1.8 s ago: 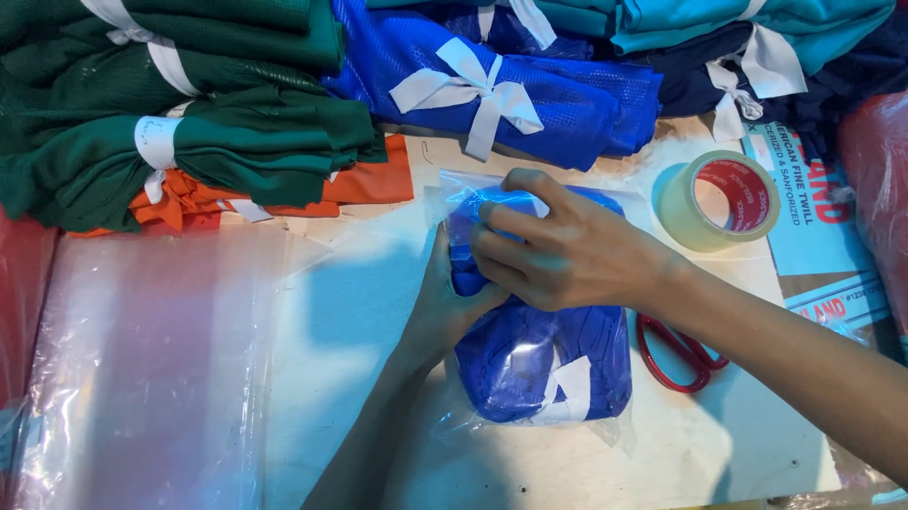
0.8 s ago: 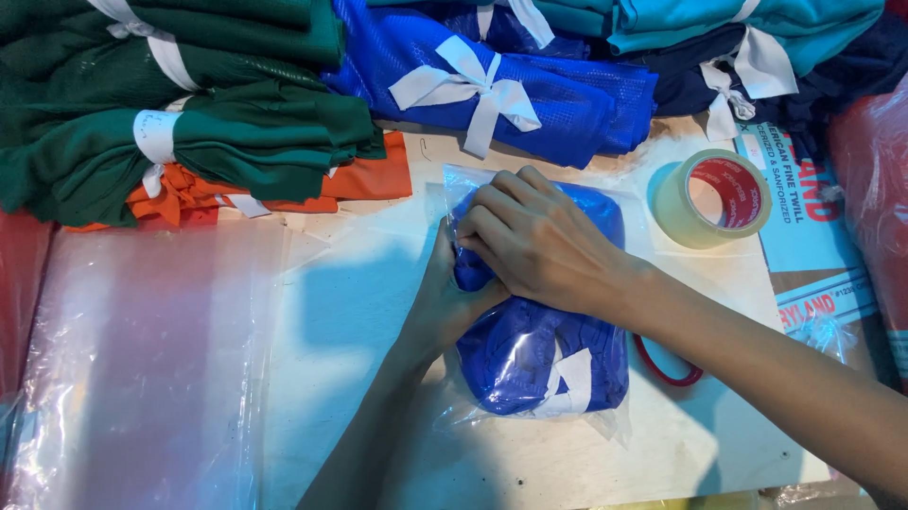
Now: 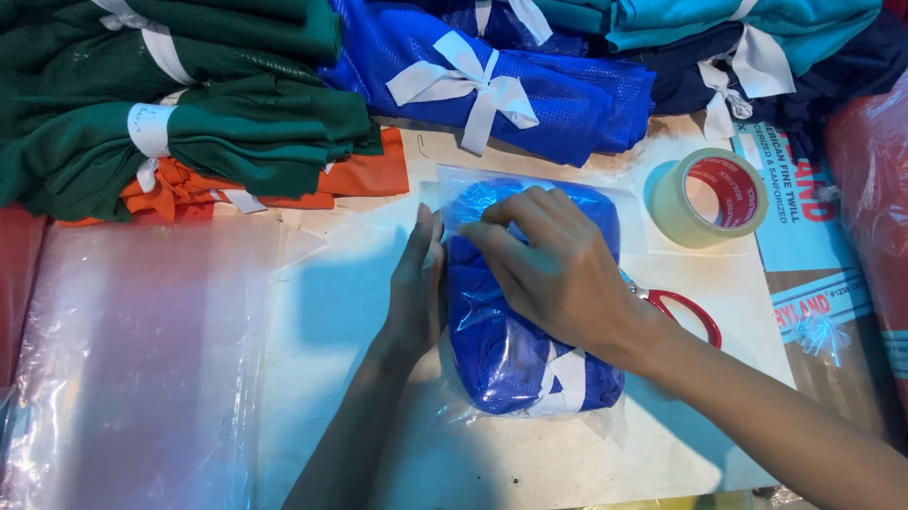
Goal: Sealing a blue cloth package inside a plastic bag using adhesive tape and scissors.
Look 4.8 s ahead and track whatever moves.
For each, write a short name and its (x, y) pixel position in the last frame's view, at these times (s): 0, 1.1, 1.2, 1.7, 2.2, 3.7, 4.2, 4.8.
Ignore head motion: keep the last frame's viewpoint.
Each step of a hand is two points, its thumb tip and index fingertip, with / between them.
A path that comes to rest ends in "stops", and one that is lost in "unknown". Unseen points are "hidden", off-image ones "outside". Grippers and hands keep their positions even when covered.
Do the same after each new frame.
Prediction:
left hand: (442, 213)/(481, 189) (449, 216)/(496, 206) (445, 212)/(495, 209) (452, 216)/(490, 217) (441, 214)/(489, 224) (442, 221)/(475, 206) (445, 216)/(478, 208) (402, 212)/(431, 261)
right hand: (475, 232)/(472, 241) (464, 268)/(456, 259) (465, 283)/(458, 266) (465, 284)/(457, 271) (492, 324)/(465, 283) (562, 256)/(604, 195) (482, 272)/(480, 266) (478, 201)/(481, 197)

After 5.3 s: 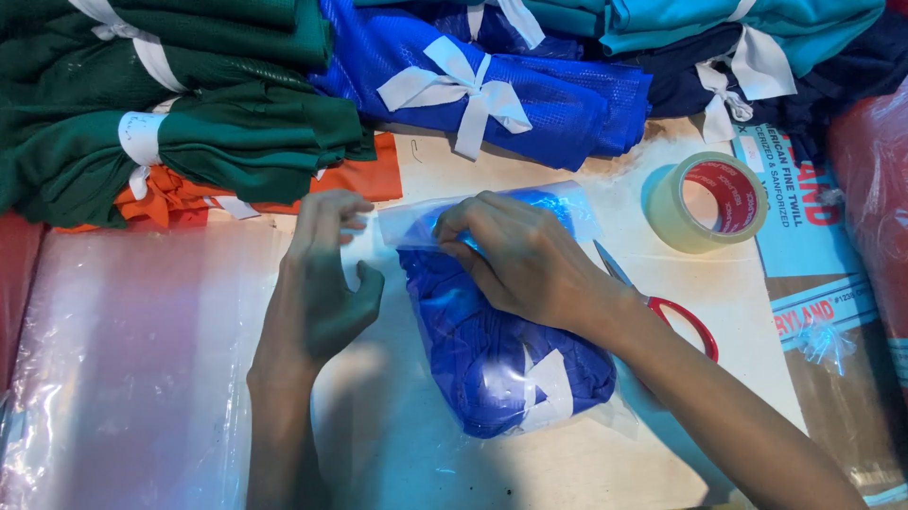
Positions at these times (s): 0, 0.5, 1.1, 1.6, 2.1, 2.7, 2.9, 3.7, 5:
blue cloth bundle in clear plastic bag: (504, 309) (508, 307) (512, 319) (519, 325) (524, 324) (529, 327) (528, 327) (504, 297) (504, 305)
left hand: (363, 268)/(368, 205) (413, 270)/(418, 256) (429, 284)/(424, 269) (440, 303)/(431, 280) (433, 322)/(436, 289) (449, 268)/(453, 259) (437, 271)/(448, 261) (453, 246)/(452, 227) (403, 225)/(440, 209)
right hand: (444, 246)/(450, 239) (450, 282)/(439, 255) (473, 294)/(467, 242) (482, 295)/(465, 251) (484, 298)/(452, 259) (516, 293)/(484, 296) (602, 249)/(663, 180) (576, 230)/(577, 180) (514, 311)/(491, 274)

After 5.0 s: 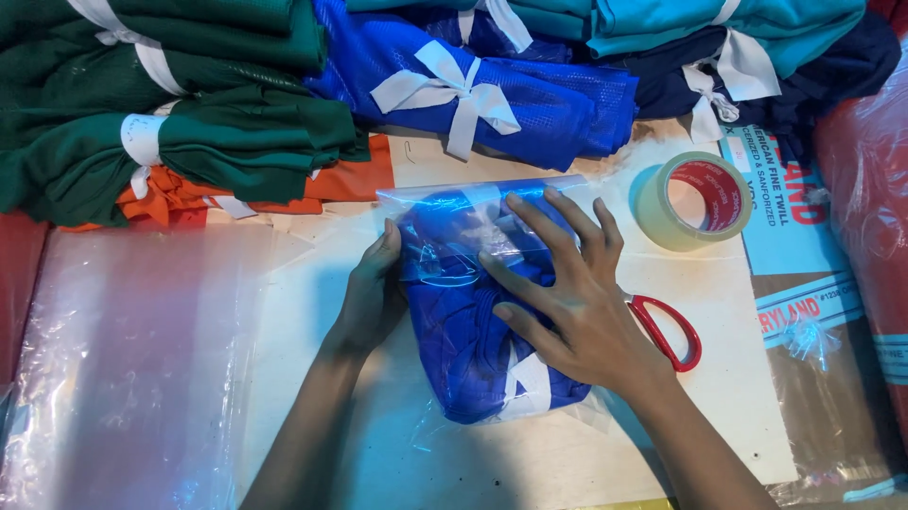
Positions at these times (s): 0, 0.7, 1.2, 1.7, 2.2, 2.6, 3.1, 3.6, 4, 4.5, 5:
blue cloth bundle in clear plastic bag: (491, 300) (483, 307) (444, 233) (471, 248) (473, 242) (522, 292) (495, 307) (498, 313) (505, 311) (494, 237) (482, 207)
left hand: (394, 223)/(432, 209) (344, 192)/(410, 197) (364, 220)/(441, 173) (367, 232)/(412, 207) (443, 257)/(438, 217) (434, 254)/(470, 266) (431, 235)/(431, 215) (463, 243)/(439, 245) (467, 241)/(451, 240) (404, 264)/(394, 190) (464, 268)/(443, 220)
right hand: (498, 304)/(477, 269) (540, 269)/(533, 216) (570, 279)/(518, 216) (532, 273)/(530, 210) (515, 309)/(529, 230) (586, 230)/(588, 196) (558, 218)/(549, 204) (574, 192)/(560, 209) (592, 191)/(590, 232) (546, 249)/(542, 219) (522, 297)/(530, 218)

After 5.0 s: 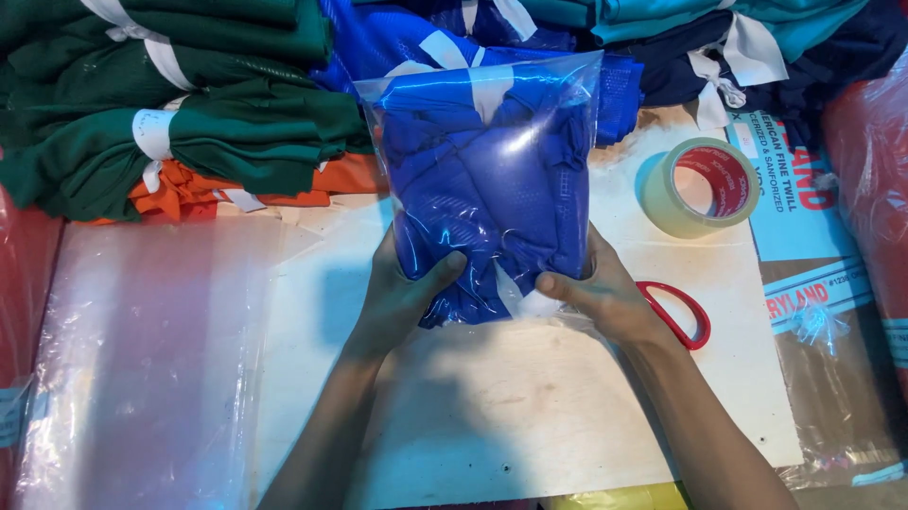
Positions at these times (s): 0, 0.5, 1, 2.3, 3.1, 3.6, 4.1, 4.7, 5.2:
blue cloth bundle in clear plastic bag: (485, 195) (489, 200) (489, 205) (502, 308) (496, 297) (493, 297) (475, 300) (529, 235) (464, 255)
left hand: (468, 256)/(447, 210) (481, 303)/(447, 213) (464, 272)/(454, 215) (457, 228)/(447, 246) (473, 254)/(454, 189) (449, 244)/(378, 191) (382, 212)/(345, 188) (348, 204)/(373, 190) (400, 215)/(334, 179)
right hand: (527, 284)/(533, 206) (527, 309)/(531, 232) (578, 249)/(538, 222) (559, 257)/(573, 195) (469, 318)/(507, 221) (532, 279)/(552, 215) (458, 428)/(475, 302) (597, 384)/(585, 272) (559, 318)/(558, 332)

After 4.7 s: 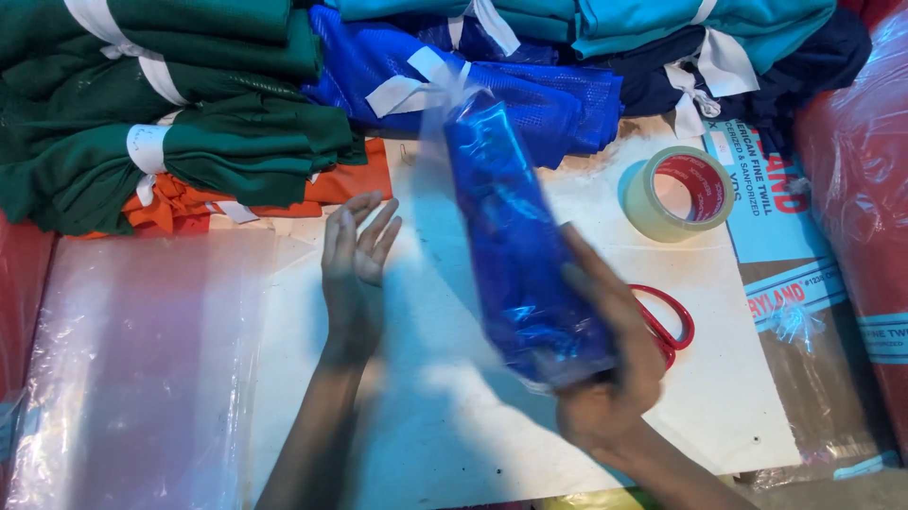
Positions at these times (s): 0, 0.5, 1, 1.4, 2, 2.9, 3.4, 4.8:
blue cloth bundle in clear plastic bag: (518, 241) (456, 261) (468, 263) (499, 283) stops
roll of clear adhesive tape: (678, 194) (678, 194) (678, 194) (679, 168) (491, 162) (499, 169) (499, 169) (494, 176)
left hand: (343, 213)/(367, 199) (394, 223)/(328, 188) (414, 219)/(364, 181) (450, 224)/(381, 173) (396, 159)/(433, 132) (496, 215)/(491, 164) (498, 214)/(491, 167) (500, 221)/(486, 170)
right hand: (581, 378)/(570, 275) (548, 320)/(548, 335) (616, 228)/(662, 190) (660, 172)/(683, 174) (513, 194)/(507, 159) (509, 210)/(490, 169) (520, 204)/(496, 163) (506, 207)/(488, 167)

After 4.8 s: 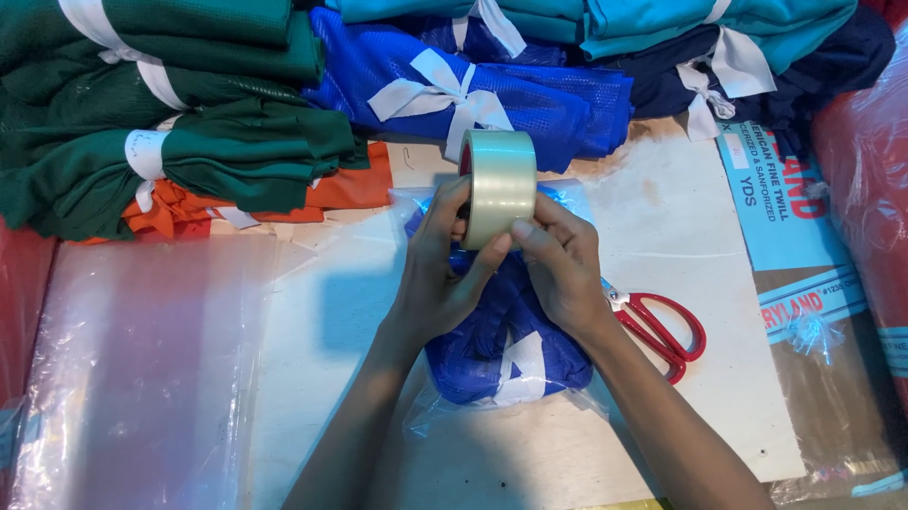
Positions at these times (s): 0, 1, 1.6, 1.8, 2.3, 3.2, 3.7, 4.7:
left hand: (505, 234)/(490, 181) (460, 238)/(471, 191) (470, 237)/(477, 204) (470, 232)/(483, 208) (463, 233)/(483, 209) (463, 225)/(479, 204) (471, 230)/(485, 216) (469, 225)/(490, 235)

